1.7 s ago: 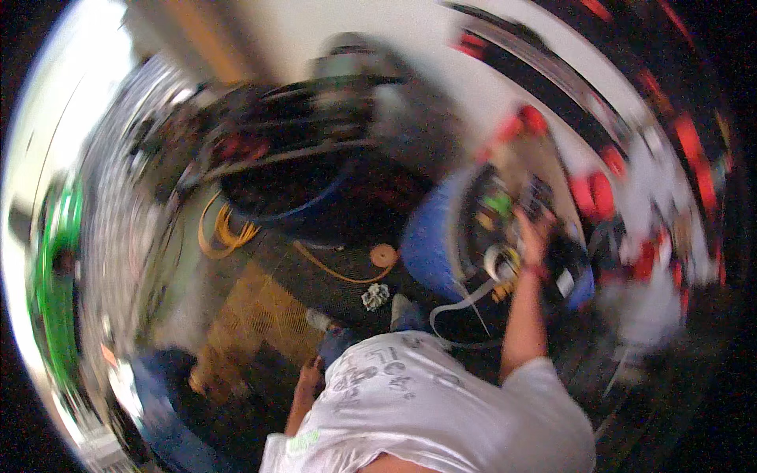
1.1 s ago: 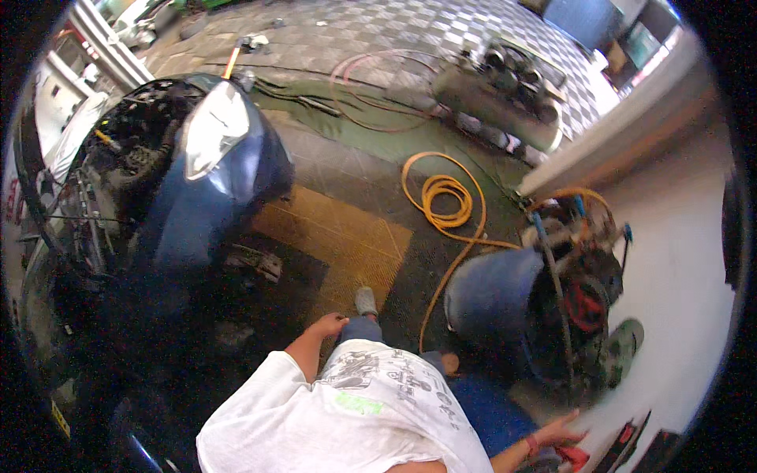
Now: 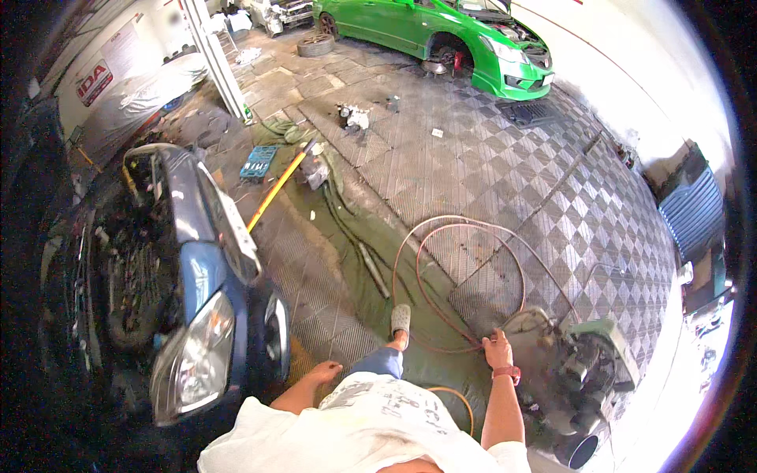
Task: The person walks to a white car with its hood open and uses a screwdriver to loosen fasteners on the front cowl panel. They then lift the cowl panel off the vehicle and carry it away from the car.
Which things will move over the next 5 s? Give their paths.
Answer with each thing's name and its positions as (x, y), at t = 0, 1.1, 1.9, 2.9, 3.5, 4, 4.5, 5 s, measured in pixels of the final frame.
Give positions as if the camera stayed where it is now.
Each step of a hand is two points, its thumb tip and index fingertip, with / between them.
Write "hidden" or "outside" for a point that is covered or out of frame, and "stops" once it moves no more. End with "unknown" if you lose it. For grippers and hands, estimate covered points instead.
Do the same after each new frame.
left hand: (342, 367)/(337, 367) (400, 174)/(398, 184) (362, 97)/(362, 104) (294, 56)/(295, 59) (289, 56)/(290, 57) (261, 52)/(261, 53) (264, 40)/(264, 42) (261, 39)/(260, 40)
right hand: (482, 342)/(492, 334) (482, 106)/(484, 112) (441, 88)/(447, 93) (357, 51)/(361, 54) (305, 33)/(307, 34) (309, 37)/(314, 39) (300, 32)/(303, 34) (287, 22)/(290, 23)

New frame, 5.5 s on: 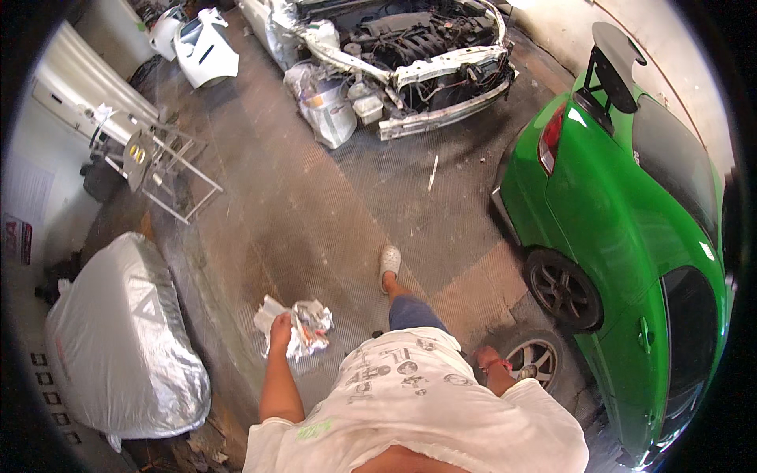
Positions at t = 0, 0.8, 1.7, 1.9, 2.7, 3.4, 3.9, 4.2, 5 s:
green-handled screwdriver: hidden (312, 26) (312, 26) (312, 26) (346, 46) (416, 99) (471, 153) (479, 237) (472, 180)
left hand: (287, 314)/(289, 315) (283, 230)/(287, 235) (319, 43)/(294, 55) (316, 49)/(296, 59) (324, 48)/(304, 60) (273, 187)/(267, 194) (340, 116)/(333, 122) (350, 149)/(342, 156) (353, 122)/(347, 128)
right hand: (472, 361)/(477, 356) (419, 157)/(429, 158) (333, 34)/(333, 31) (317, 30)/(316, 28) (347, 42)/(348, 40) (399, 263)/(401, 269) (469, 158)/(472, 164) (476, 230)/(473, 238) (470, 184)/(473, 192)

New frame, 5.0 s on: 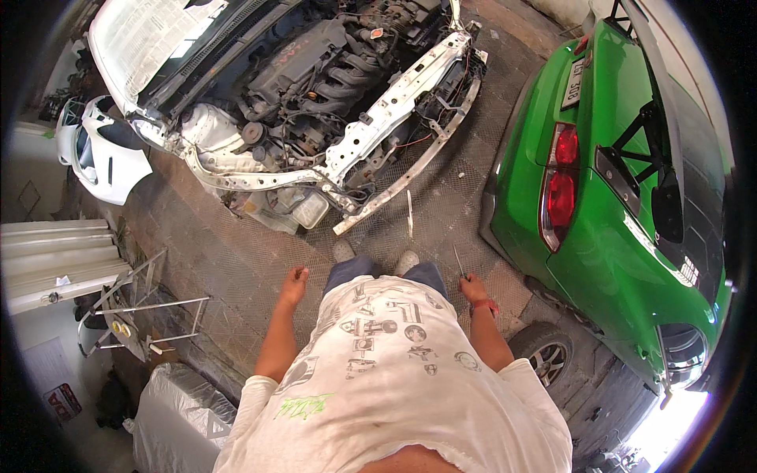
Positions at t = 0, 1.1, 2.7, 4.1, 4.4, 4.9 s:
green-handled screwdriver: (462, 271) (473, 277) (467, 272) (251, 129) (251, 129) (252, 136)
left hand: (307, 271)/(301, 268) (326, 297)/(321, 297) (285, 273)/(283, 276) (182, 156)/(185, 172) stops
right hand: (461, 278)/(465, 279) (472, 286)/(474, 287) (466, 280)/(467, 282) (239, 125)/(240, 120) (236, 128)/(242, 124) (238, 135)/(243, 133)

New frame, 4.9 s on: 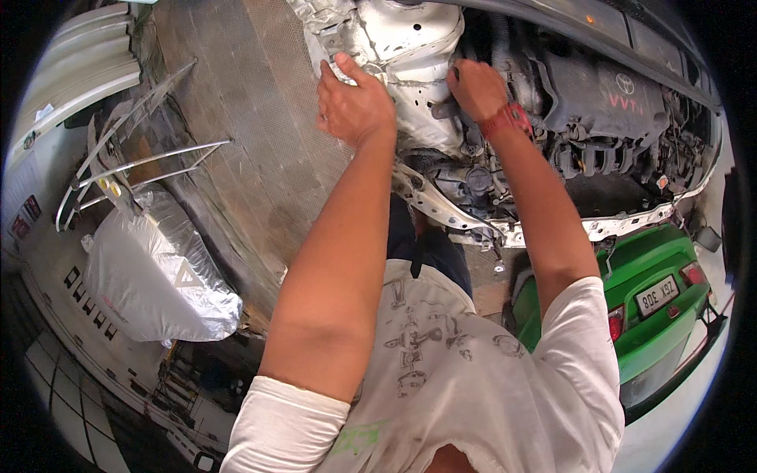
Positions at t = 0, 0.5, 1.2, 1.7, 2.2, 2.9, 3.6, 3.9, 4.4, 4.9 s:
green-handled screwdriver: (455, 72) (451, 107) (445, 99) (460, 217) (528, 268) (557, 216) (540, 200) (531, 201) (535, 203) (540, 193)
left hand: (341, 55)/(322, 67) (339, 57)/(323, 69) (332, 58)/(322, 76) (332, 53)/(320, 70) (321, 44)/(326, 78) (317, 39)/(317, 68) (316, 46)/(314, 79) (319, 46)/(314, 82) (321, 45)/(322, 81) (321, 45)/(323, 79)
right hand: (451, 75)/(458, 73) (447, 108)/(456, 99) (438, 101)/(450, 94) (458, 239)/(465, 210) (523, 275)/(529, 271) (552, 216)/(559, 214) (534, 203)/(545, 199) (525, 206)/(536, 200) (529, 210)/(539, 204) (534, 203)/(541, 201)

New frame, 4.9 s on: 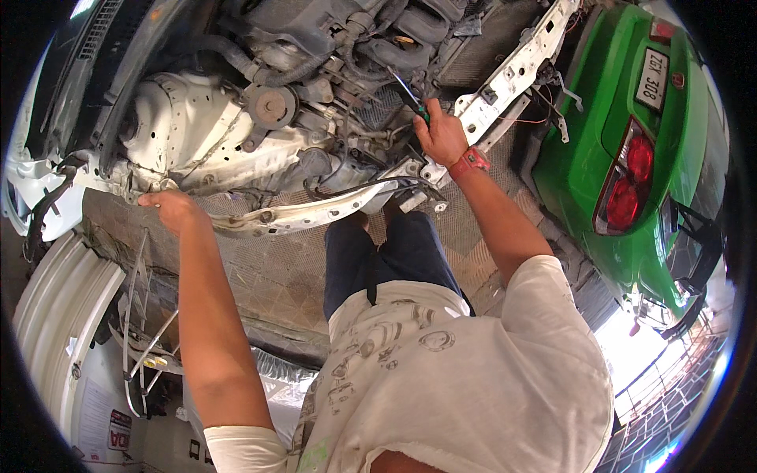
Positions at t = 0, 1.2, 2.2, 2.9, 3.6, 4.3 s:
green-handled screwdriver: (415, 103) (463, 277) (512, 260) (514, 261) (529, 235) (528, 244)
left hand: (139, 197)/(176, 202) (139, 227)/(157, 197) (359, 305)/(345, 297) (391, 311)/(376, 308) (418, 314)/(403, 310) (419, 308)/(405, 303)
right hand: (417, 117)/(425, 107) (460, 284)/(464, 280) (511, 269)/(513, 259) (511, 269)/(511, 264) (529, 243)/(526, 239) (527, 250)/(525, 247)

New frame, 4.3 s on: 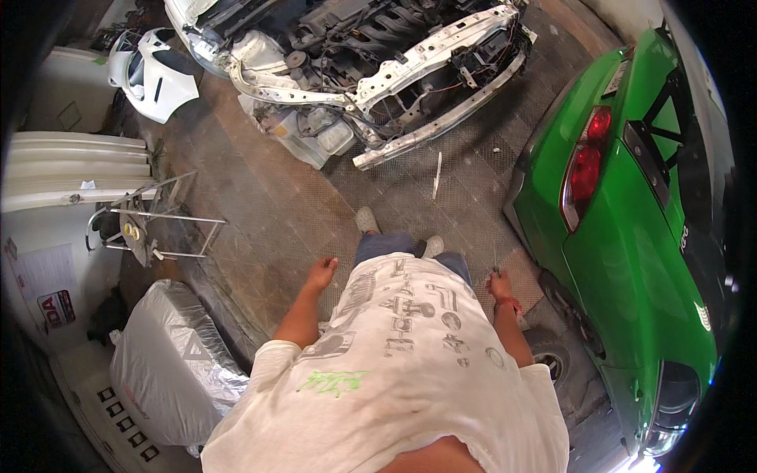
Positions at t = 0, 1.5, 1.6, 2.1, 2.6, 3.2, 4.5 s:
green-handled screwdriver: (494, 268) (484, 258) (475, 251) (420, 186) (426, 179) (433, 170) (422, 215)
black plastic cowl panel: (242, 12) (242, 12) (242, 12) (242, 12) (242, 12) (242, 12) outside
left hand: (336, 259)/(330, 259) (323, 229)/(321, 234) (309, 201)/(305, 204) (245, 73)/(243, 92) (267, 74)/(244, 96) (234, 37)/(249, 41) (220, 9)/(225, 12)
right hand: (491, 273)/(492, 275) (476, 260)/(478, 263) (470, 254)/(471, 258) (413, 192)/(424, 195) (423, 221)/(436, 226) (426, 174)/(433, 182) (416, 218)/(427, 224)

